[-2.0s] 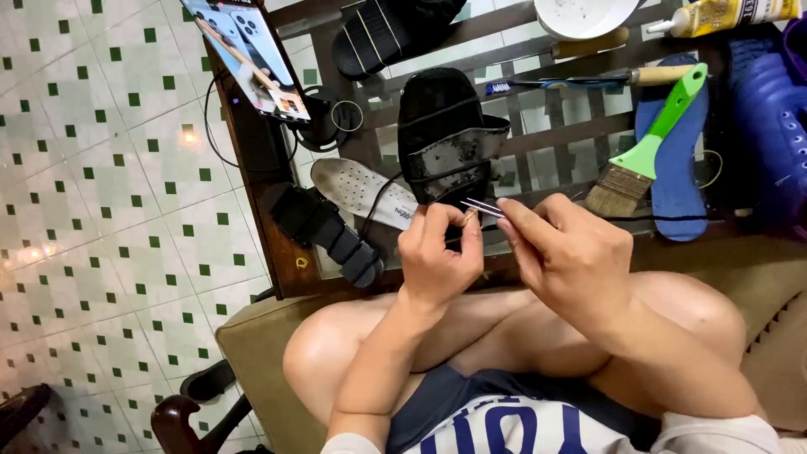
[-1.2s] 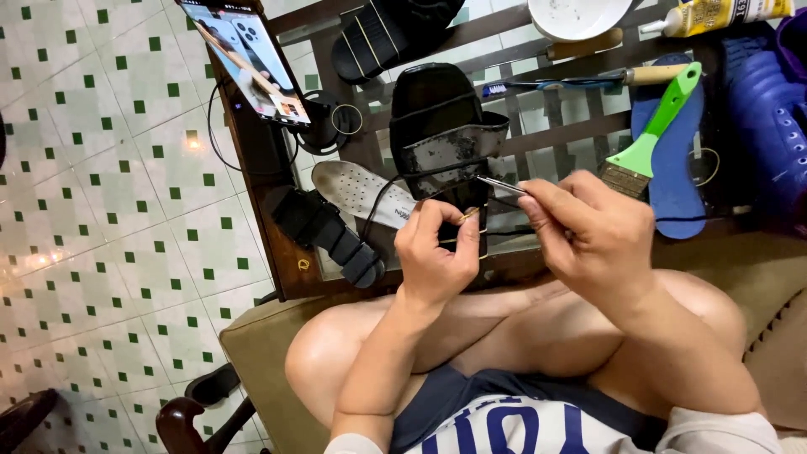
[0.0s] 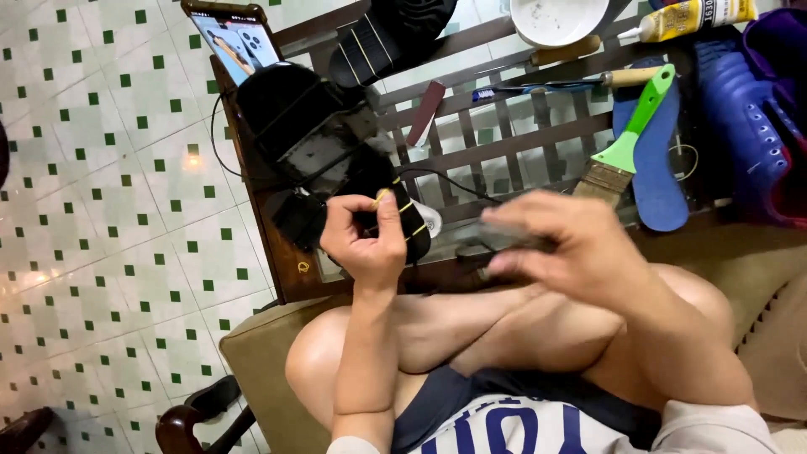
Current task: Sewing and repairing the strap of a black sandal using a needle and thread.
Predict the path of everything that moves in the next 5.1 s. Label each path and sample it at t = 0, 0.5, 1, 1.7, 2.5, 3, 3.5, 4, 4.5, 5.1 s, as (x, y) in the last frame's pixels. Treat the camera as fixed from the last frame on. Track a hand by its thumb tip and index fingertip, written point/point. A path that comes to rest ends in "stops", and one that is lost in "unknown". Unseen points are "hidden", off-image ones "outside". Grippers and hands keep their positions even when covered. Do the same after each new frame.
black sandal with worn grey strap: (328, 154) (414, 147) (421, 148) (423, 146) (418, 145) (426, 147) (440, 146) (422, 145) (431, 148) (432, 149)
metal tweezers: (507, 233) (483, 193) (473, 200) (473, 199) (494, 202) (474, 204) (691, 100) (712, 118) (490, 205) (482, 202)
long black lace: (460, 187) (481, 228) (478, 231) (477, 215) (486, 149) (496, 152) (579, 137) (503, 127) (507, 147) (502, 155)
left hand: (382, 189)/(376, 210) (447, 199)/(436, 216) (447, 207)/(440, 219) (447, 201)/(443, 216) (450, 199)/(439, 211) (453, 207)/(445, 215) (471, 209)/(457, 219) (456, 202)/(443, 217) (460, 205)/(447, 218) (459, 205)/(450, 220)
right hand: (489, 267)/(479, 231) (506, 200)/(511, 203) (493, 209)/(494, 202) (510, 209)/(495, 203) (511, 212)/(520, 216) (488, 210)/(503, 218) (691, 126)/(668, 121) (735, 147)/(720, 133) (512, 219)/(505, 203) (505, 213)/(505, 212)

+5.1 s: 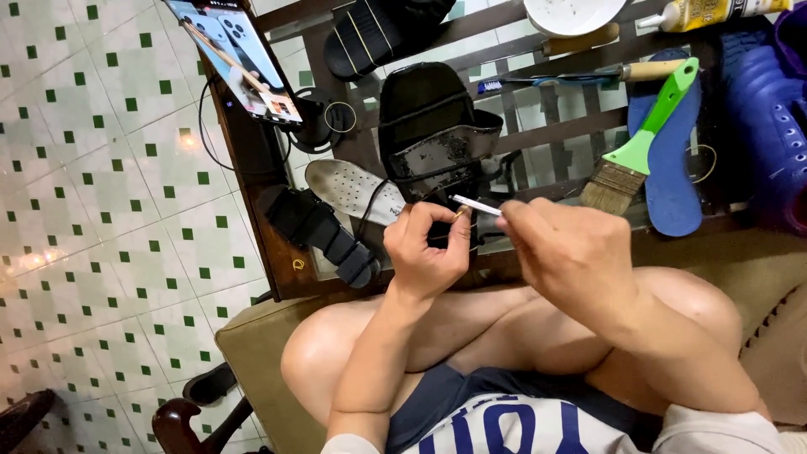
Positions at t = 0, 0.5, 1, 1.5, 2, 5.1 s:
black sandal with worn grey strap: (434, 149) (438, 148) (432, 148) (425, 147) (425, 148) (386, 156)
metal tweezers: (487, 208) (494, 208) (502, 208) (510, 208) (508, 212) (708, 186)
long black lace: (509, 159) (606, 165) (521, 155) (522, 153) (522, 154) (541, 198)
left hand: (462, 210)/(452, 226) (468, 211)/(453, 224) (463, 209)/(448, 222) (459, 210)/(445, 220) (458, 210)/(446, 223) (430, 206)/(418, 218)
right hand: (511, 220)/(511, 219) (766, 155)/(755, 149) (671, 188)/(653, 167) (538, 215)/(532, 199) (533, 221)/(526, 201) (723, 190)/(684, 188)

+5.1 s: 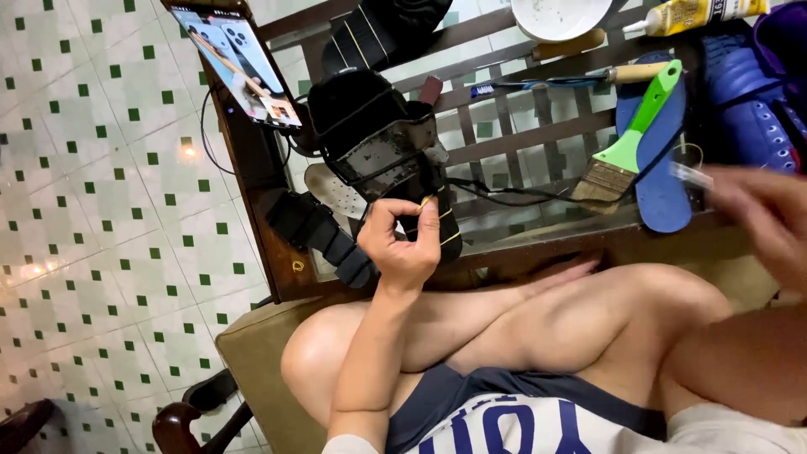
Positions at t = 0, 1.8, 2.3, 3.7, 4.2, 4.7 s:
black sandal with worn grey strap: (385, 154) (415, 139) (422, 122) (434, 149) stops
metal tweezers: (696, 179) hidden hidden (527, 194) (534, 191) (532, 203)
long black lace: (536, 194) (506, 186) (509, 170) (496, 193) stops
left hand: (428, 201)/(417, 214) (441, 175)/(432, 188) (445, 159)/(437, 170) (459, 183)/(450, 189) (459, 195)/(452, 195) (463, 192)/(441, 179)
right hand: (710, 182)/(674, 181) (734, 205)/(740, 199) unknown

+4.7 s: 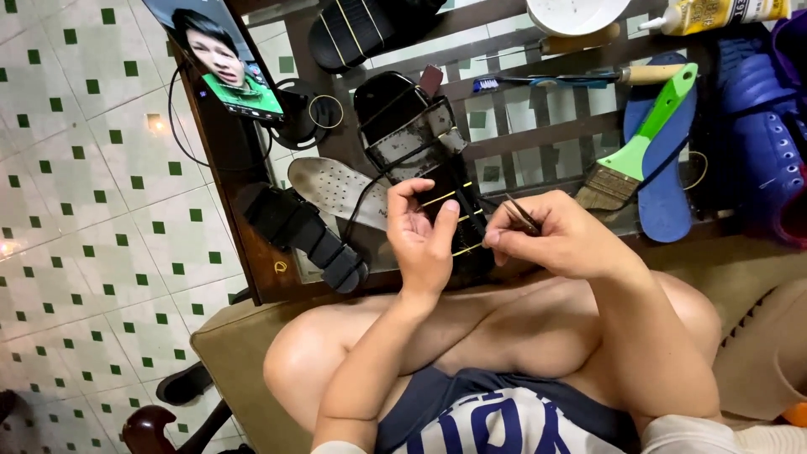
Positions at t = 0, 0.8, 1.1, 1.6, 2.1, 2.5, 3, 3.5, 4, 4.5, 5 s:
black sandal with worn grey strap: (416, 158) (431, 160) (460, 163) (468, 169) (463, 169) (459, 171) (458, 171) (453, 171) (446, 170) stops
metal tweezers: (525, 217) (567, 167) (548, 158) (558, 136) (535, 176) (522, 177) (520, 178) (536, 179) (525, 172) (522, 189) (516, 192)
long black lace: (489, 208) (497, 202) (509, 215) (514, 217) hidden hidden hidden hidden hidden hidden hidden
left hand: (450, 201)/(427, 186) (473, 211)/(442, 191) (489, 224)/(467, 193) (495, 229)/(460, 177) (495, 227)/(454, 176) (480, 220)/(454, 182) (480, 222)/(455, 184) (475, 220)/(447, 184) (486, 224)/(438, 180) (482, 226)/(439, 179) (473, 219)/(436, 177)
right hand: (492, 241)/(490, 256) (510, 191)/(506, 166) (502, 174)/(511, 151) (512, 151)/(512, 168) (490, 205)/(495, 198) (493, 207)/(491, 200) (487, 214)/(496, 209) (509, 198)/(497, 206) (492, 201)/(491, 194) (491, 217)/(486, 212) (482, 231)/(483, 214)

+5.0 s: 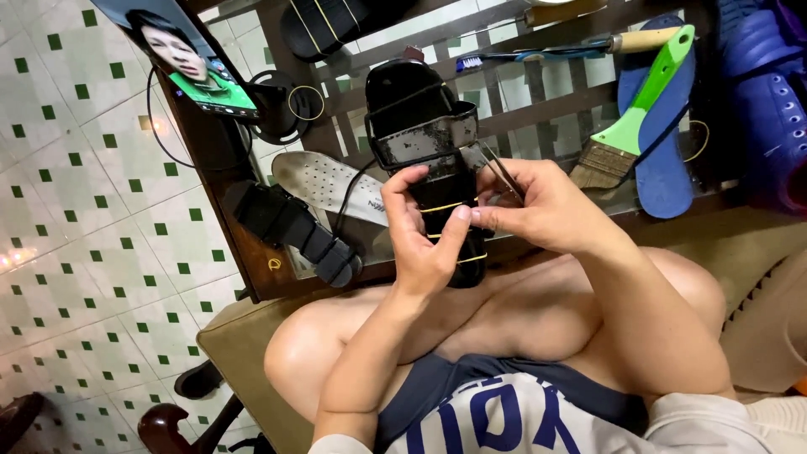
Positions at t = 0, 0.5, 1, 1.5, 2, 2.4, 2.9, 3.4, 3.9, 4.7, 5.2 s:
black sandal with worn grey strap: (426, 160) (428, 160) (420, 160) (427, 157) (411, 155) (424, 156) (452, 152) (446, 157) (437, 158) (434, 159) (441, 160)
metal tweezers: (503, 175) (506, 180) (531, 179) (531, 172) (529, 178) (527, 183) (521, 164) (514, 167) (509, 175) (500, 185) (508, 185)
long black lace: hidden hidden (483, 224) (486, 223) (487, 193) (485, 221) hidden hidden hidden hidden hidden
left hand: (458, 207)/(417, 166) (458, 207)/(416, 164) (460, 213)/(420, 177) (462, 211)/(422, 172) (451, 208)/(409, 174) (462, 214)/(448, 195) (475, 214)/(465, 189) (473, 212)/(470, 196) (464, 208)/(465, 193) (446, 205)/(452, 212) (450, 207)/(450, 224)
right hand: (470, 218)/(471, 200) (476, 228)/(476, 201) (468, 197)/(478, 185) (481, 185)/(486, 186) (511, 169)/(505, 183) (497, 190)/(492, 178) (486, 183)/(492, 200) (484, 188)/(482, 197) (482, 207)/(480, 199) (464, 216)/(475, 208) (467, 214)/(483, 206)

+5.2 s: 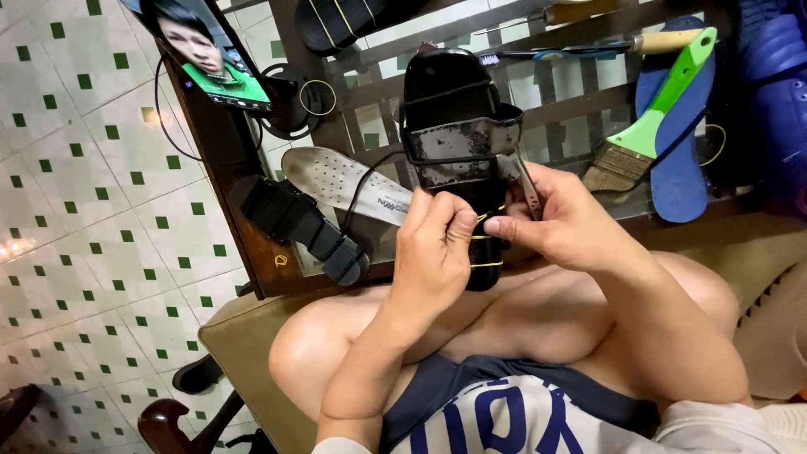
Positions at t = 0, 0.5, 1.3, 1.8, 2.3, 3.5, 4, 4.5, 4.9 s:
black sandal with worn grey strap: (459, 159) (460, 163) (456, 170) (460, 177) (459, 180) (453, 176) (449, 173) (444, 167) (435, 170)
metal tweezers: (527, 185) (540, 190) (517, 207) (538, 186) (519, 227) (510, 228) (503, 229) (533, 243) hidden
long black lace: hidden hidden hidden (518, 216) (525, 199) (532, 196) (538, 196) (541, 196) (546, 194)
left hand: (468, 206)/(467, 224) (481, 229)/(486, 239) (490, 228)/(466, 235) (487, 234)/(467, 242) (487, 239)/(468, 244) (482, 235)/(463, 242) (485, 236)/(467, 243) (479, 234)/(464, 243) (475, 233)/(462, 250)
right hand: (484, 214)/(500, 206) (495, 227)/(512, 220) (486, 242)/(488, 218) (543, 202)/(524, 198) (542, 223)/(531, 221) (531, 223)/(524, 219) (520, 228)/(511, 219) (559, 245)/(549, 229) (578, 349)/(560, 323)

